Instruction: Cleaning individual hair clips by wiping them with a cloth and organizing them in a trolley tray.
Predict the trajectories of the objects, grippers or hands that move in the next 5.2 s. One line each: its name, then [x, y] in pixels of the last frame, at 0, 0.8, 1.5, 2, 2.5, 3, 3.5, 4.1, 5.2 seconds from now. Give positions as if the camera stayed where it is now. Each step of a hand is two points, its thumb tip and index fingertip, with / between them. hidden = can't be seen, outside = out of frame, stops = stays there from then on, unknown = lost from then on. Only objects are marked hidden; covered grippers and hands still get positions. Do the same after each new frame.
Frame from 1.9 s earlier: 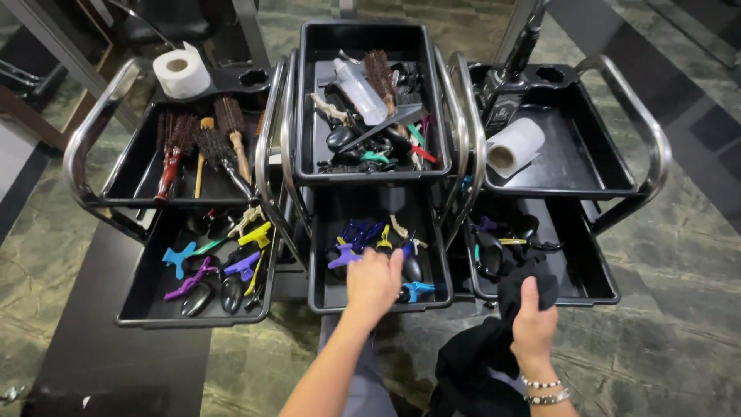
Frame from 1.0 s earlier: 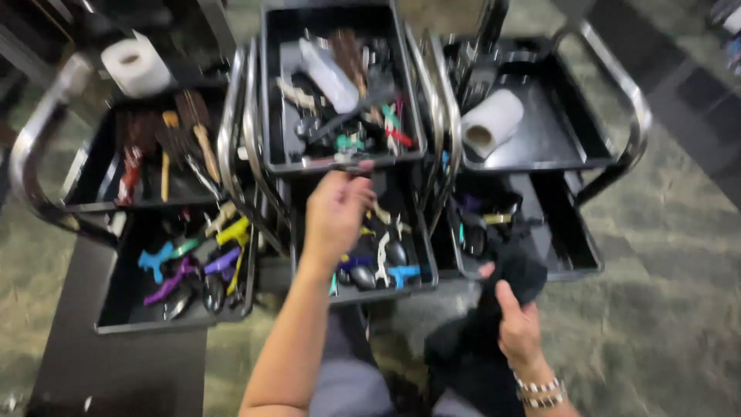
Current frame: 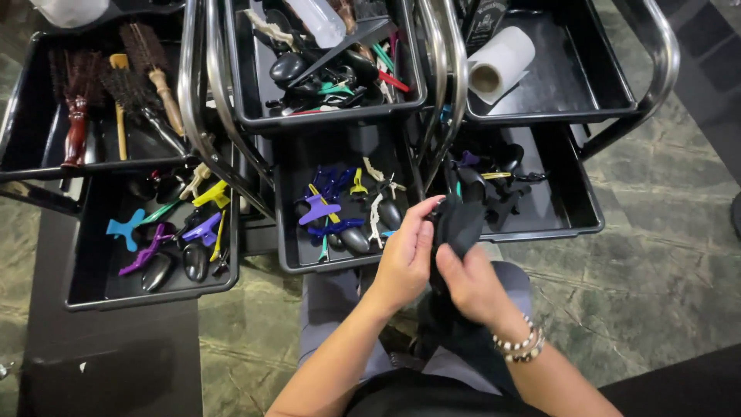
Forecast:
black cloth: [459, 272] [452, 275] [434, 282] [443, 273] [455, 267] [465, 266] [467, 267] [472, 282] [441, 287]
small black hair clip: [441, 211] [438, 208] [416, 200] [430, 208] [441, 210] [450, 217] hidden hidden [407, 208]
left hand: [425, 222]/[440, 192] [427, 225]/[435, 202] [408, 205]/[417, 186] [421, 217]/[429, 202] [428, 222]/[443, 204] [444, 228]/[449, 215] [433, 234]/[442, 230] [436, 222]/[457, 218] [383, 194]/[409, 184]
right hand: [443, 246]/[422, 241] [434, 260]/[420, 247] [406, 292]/[406, 271] [425, 276]/[416, 257] [440, 259]/[436, 231] [455, 256]/[458, 225] [451, 248]/[445, 228] [460, 256]/[466, 223] [421, 292]/[422, 256]

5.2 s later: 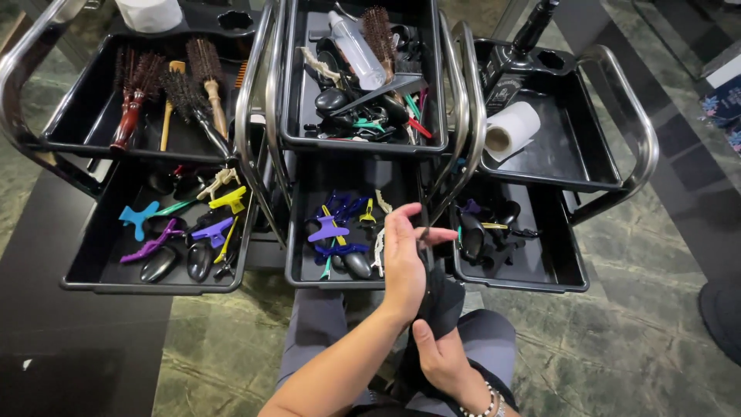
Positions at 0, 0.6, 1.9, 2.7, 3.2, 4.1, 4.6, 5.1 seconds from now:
black cloth: [440, 319] [451, 313] [454, 337] [460, 342] [454, 346] [454, 349] [460, 345] [452, 345]
small black hair clip: [423, 236] [448, 243] hidden [454, 276] [440, 288] [438, 300] [443, 308] [440, 299]
left hand: [404, 220]/[426, 216] [438, 243]/[459, 231] [459, 267]/[444, 249] [451, 288]/[455, 267] [438, 297]/[417, 289] [437, 308]/[411, 305] [438, 309]/[421, 341] [435, 310]/[427, 312]
right hand: [421, 321]/[425, 287] [437, 303]/[437, 283] [456, 282]/[461, 288] [458, 289]/[464, 295] [443, 301]/[445, 297] [442, 313]/[441, 317] [451, 319]/[456, 311] [441, 311]/[447, 313]

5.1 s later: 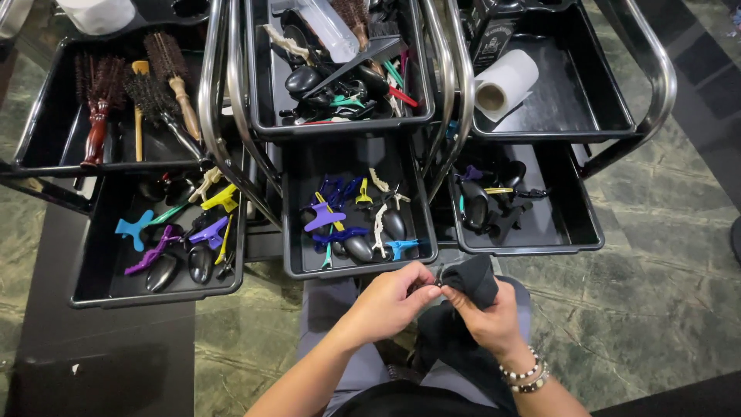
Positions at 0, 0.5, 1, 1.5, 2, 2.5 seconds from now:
black cloth: [459, 324] [460, 329] [458, 326] [483, 305] [472, 286] [446, 294]
small black hair clip: [441, 280] [438, 315] [439, 286] [467, 271] [444, 261] [416, 239]
left hand: [436, 292]/[429, 294] [428, 315]/[421, 322] [431, 288]/[428, 294] [462, 276]/[464, 277] [446, 272]/[446, 253] [424, 239]/[423, 227]
right hand: [444, 291]/[451, 292] [444, 335]/[461, 347] [443, 288]/[452, 310] [501, 263]/[486, 259] [459, 269]/[451, 251] [434, 291]/[441, 262]

